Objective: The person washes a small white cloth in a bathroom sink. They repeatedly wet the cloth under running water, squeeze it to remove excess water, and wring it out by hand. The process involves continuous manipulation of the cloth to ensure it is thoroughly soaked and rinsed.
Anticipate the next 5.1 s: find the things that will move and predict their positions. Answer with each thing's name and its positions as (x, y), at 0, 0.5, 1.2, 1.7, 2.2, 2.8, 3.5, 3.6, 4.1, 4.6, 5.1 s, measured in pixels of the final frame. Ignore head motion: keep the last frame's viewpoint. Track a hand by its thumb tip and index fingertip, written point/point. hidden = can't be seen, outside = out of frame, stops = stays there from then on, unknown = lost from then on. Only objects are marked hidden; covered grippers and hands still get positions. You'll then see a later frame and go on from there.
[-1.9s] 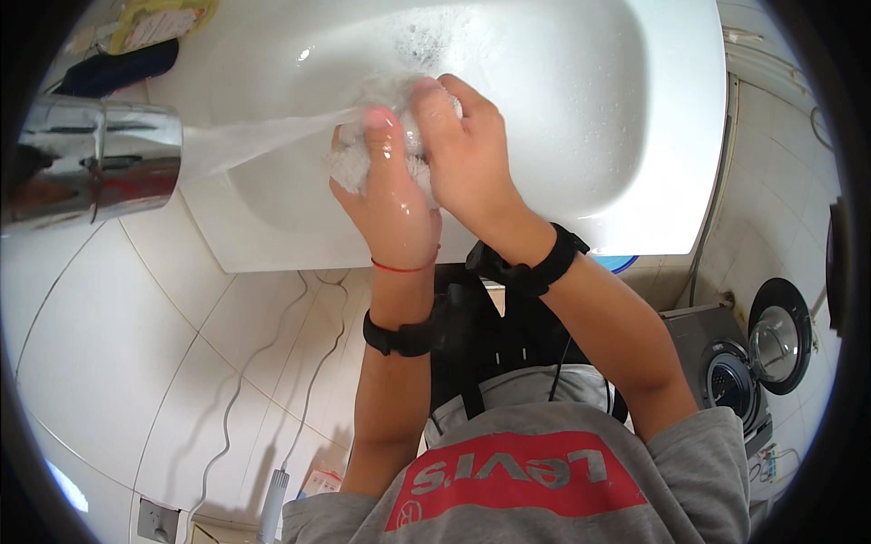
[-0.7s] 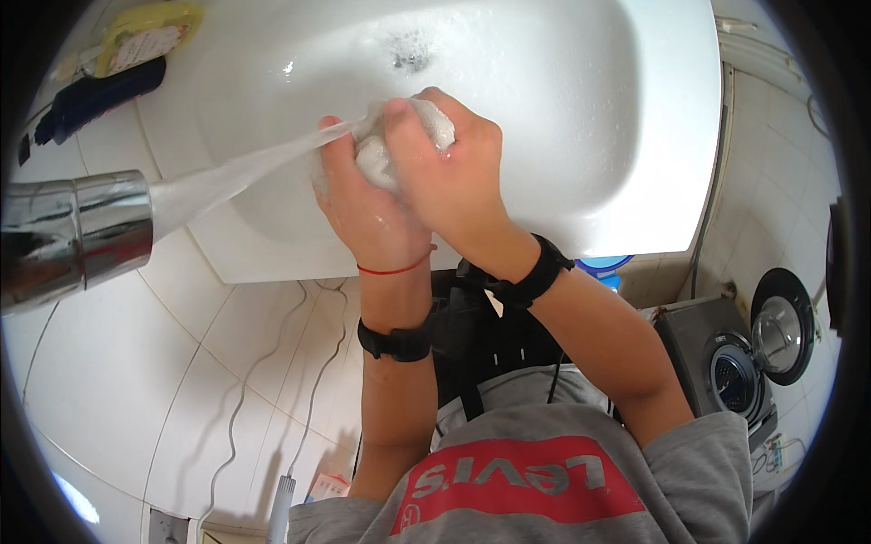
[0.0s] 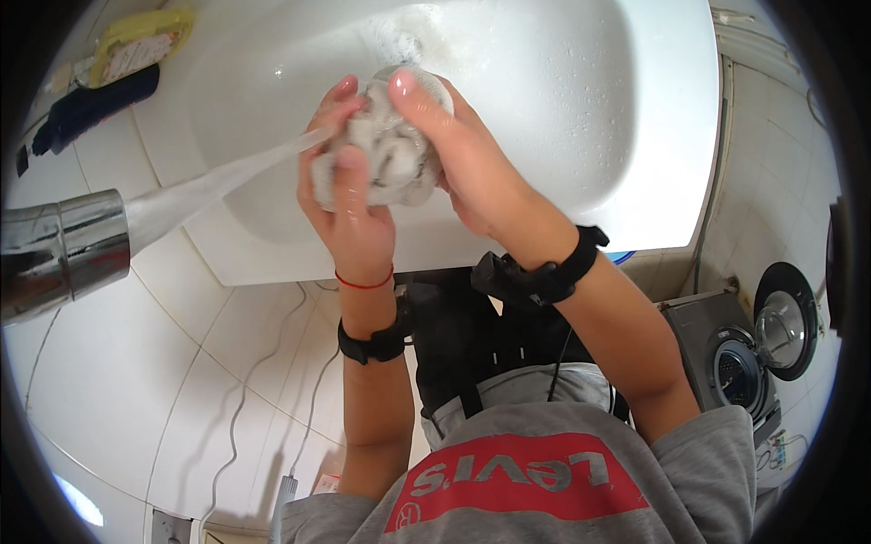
small white cloth: (385, 141) (379, 144) (374, 150) (430, 135) (457, 167) (354, 194) (373, 163) (385, 136) (419, 121) (459, 116) (391, 138)
left hand: (319, 146)/(333, 104) (353, 115)/(352, 109) (278, 162)/(323, 119) (307, 151)/(326, 118) (358, 147)/(414, 116) (273, 222)/(243, 151) (316, 137)/(322, 111) (336, 132)/(344, 108) (330, 141)/(328, 105) (396, 158)/(395, 140) (342, 118)/(367, 123)
right hand: (391, 77)/(388, 86) (382, 94)/(395, 125) (365, 186)/(392, 129) (496, 129)/(472, 93) (559, 86)/(447, 84) (432, 233)/(415, 151) (378, 229)/(365, 183) (388, 175)/(397, 138) (503, 55)/(452, 49) (519, 45)/(457, 47) (396, 163)/(387, 120)

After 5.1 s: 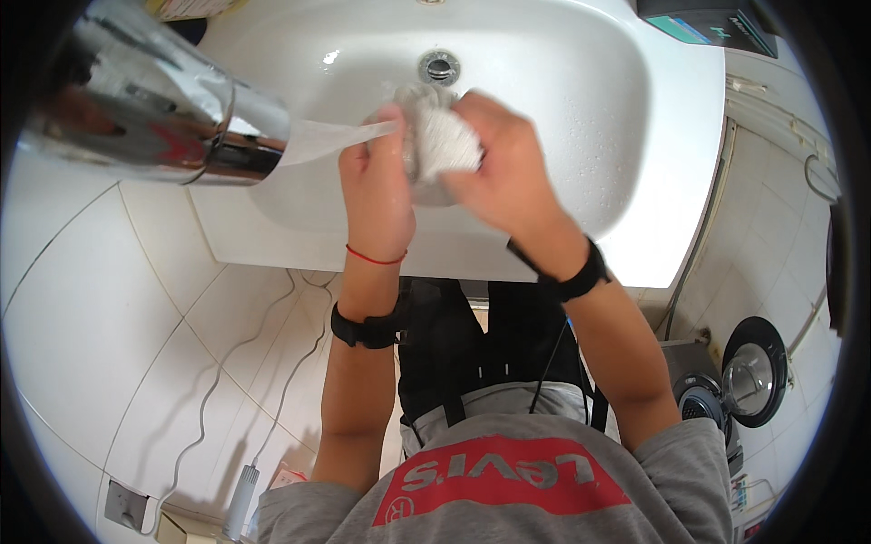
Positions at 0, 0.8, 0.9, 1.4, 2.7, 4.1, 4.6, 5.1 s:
small white cloth: (435, 140) (435, 154) (443, 155) (410, 148) (419, 128) (451, 165) (430, 142) (440, 150)
left hand: (394, 111)/(414, 121) (399, 121)/(431, 118) (402, 122)/(433, 118) (393, 115)/(428, 105) (405, 157)/(389, 122) (427, 172)/(425, 116) (413, 154)/(417, 113) (417, 165)/(423, 138)
right hand: (435, 164)/(436, 122) (427, 158)/(444, 141) (434, 144)/(450, 132) (417, 161)/(429, 126) (446, 206)/(440, 101) (504, 199)/(462, 141) (428, 199)/(428, 166) (445, 180)/(457, 169)

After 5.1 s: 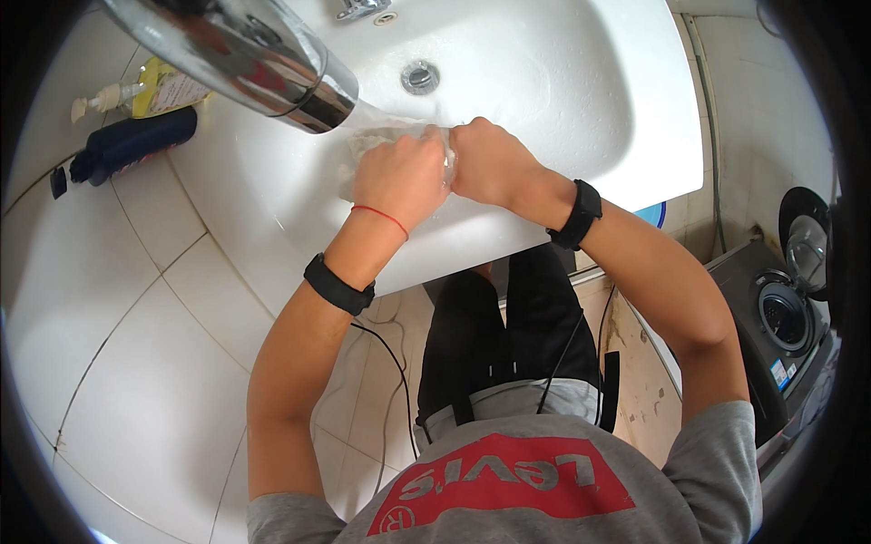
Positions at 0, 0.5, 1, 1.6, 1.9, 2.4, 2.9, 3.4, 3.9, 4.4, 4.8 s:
small white cloth: (442, 154) (472, 165) (477, 144) (473, 142) (450, 136) (441, 141) (456, 137) (455, 146) (472, 176) (441, 140) (445, 139)
left hand: (428, 175)/(422, 149) (471, 170)/(454, 143) (447, 142)/(420, 118) (426, 163)/(435, 121) (426, 146)/(424, 125) (450, 166)/(435, 128) (395, 127)/(441, 98) (382, 156)/(395, 74) (403, 140)/(430, 108) (439, 158)/(433, 149) (466, 167)/(457, 129)
right hand: (457, 178)/(464, 165) (483, 174)/(479, 162) (480, 183)/(476, 140) (476, 174)/(461, 63) (459, 157)/(457, 142) (460, 149)/(453, 133) (435, 170)/(423, 107) (438, 160)/(421, 140) (434, 173)/(428, 155) (465, 147)/(456, 129) (467, 134)/(455, 112)

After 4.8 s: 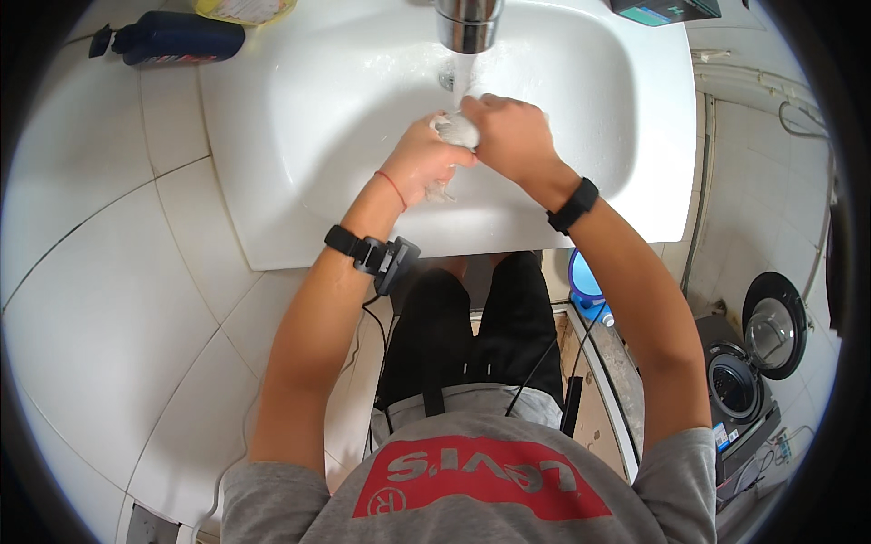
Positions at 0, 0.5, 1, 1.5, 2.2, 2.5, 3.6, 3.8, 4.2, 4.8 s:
small white cloth: (457, 132) (509, 122) (507, 105) (464, 103) (464, 102) (478, 113) (496, 113) (494, 130) (494, 133) (463, 103)
left hand: (470, 160)/(470, 127) (497, 184)/(475, 124) (480, 136)/(470, 124) (448, 142)/(442, 109) (435, 88)/(439, 81) (496, 123)/(473, 109) (483, 95)/(483, 96) (456, 104)/(490, 103) (491, 103)/(513, 100) (449, 95)/(482, 112)
right hand: (478, 133)/(473, 112) (487, 112)/(487, 94) (494, 68)/(487, 59) (453, 108)/(460, 82) (495, 134)/(514, 65) (498, 83)/(479, 105) (522, 90)/(516, 110) (504, 102)/(514, 100) (499, 101)/(493, 67) (468, 102)/(470, 101)

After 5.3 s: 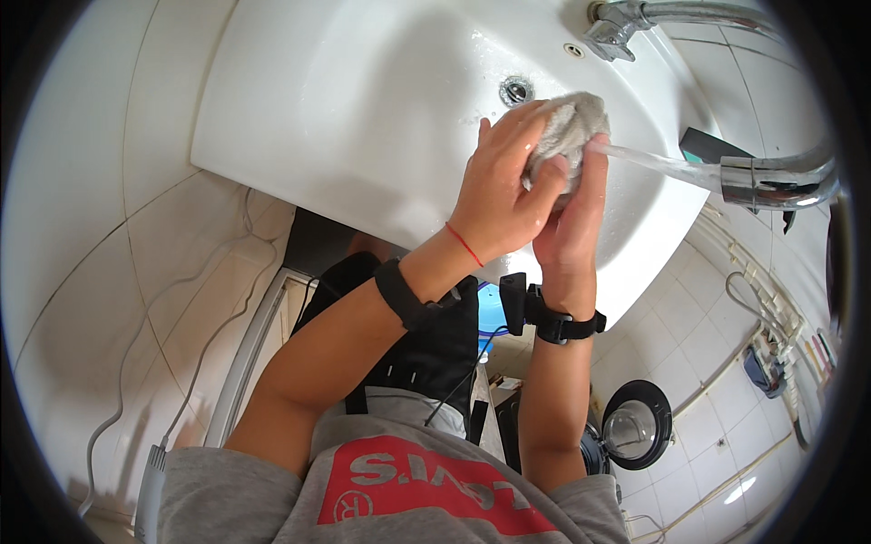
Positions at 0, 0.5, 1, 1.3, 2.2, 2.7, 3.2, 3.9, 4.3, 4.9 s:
small white cloth: (569, 139) (560, 139) (560, 154) (523, 165) (582, 175) (581, 212) (581, 227) (589, 238) (614, 252) (649, 252)
left hand: (564, 159)/(554, 118) (554, 118)/(560, 127) (554, 114)/(567, 120) (497, 126)/(531, 125) (626, 186)/(616, 178) (567, 162)/(585, 169) (597, 171)/(602, 168) (601, 256)/(602, 233) (586, 290)/(600, 209) (591, 252)/(619, 218)
right hand: (600, 136)/(558, 116) (580, 144)/(562, 140) (626, 159)/(602, 108) (662, 104)/(619, 57) (627, 174)/(585, 162) (601, 193)/(595, 200) (621, 202)/(601, 198) (608, 244)/(593, 210) (673, 240)/(633, 190) (681, 292)/(649, 204)

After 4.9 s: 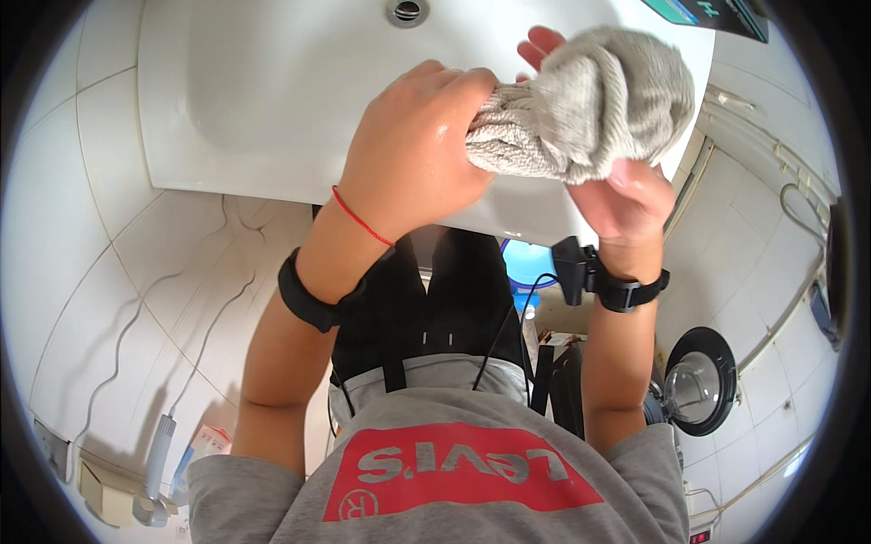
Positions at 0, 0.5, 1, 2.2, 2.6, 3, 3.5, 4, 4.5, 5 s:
small white cloth: (578, 113) (494, 168) (516, 104) (587, 121) (530, 164) (525, 144) (492, 73) (412, 101) (420, 119) (451, 150)
left hand: (489, 140)/(501, 78) (462, 126)/(491, 115) (472, 93)/(465, 88) (556, 162)/(552, 99) (498, 138)/(520, 112) (495, 114)/(494, 94) (479, 89)/(470, 84) (464, 70)/(450, 62) (486, 81)/(474, 57) (511, 118)/(505, 86)
right hand: (646, 158)/(568, 50) (504, 211)/(477, 189) (521, 115)/(514, 92) (556, 138)/(556, 55) (545, 139)/(485, 141) (492, 145)/(493, 134) (492, 102)/(503, 88) (472, 74)/(481, 73) (488, 66)/(491, 63) (520, 81)/(523, 66)

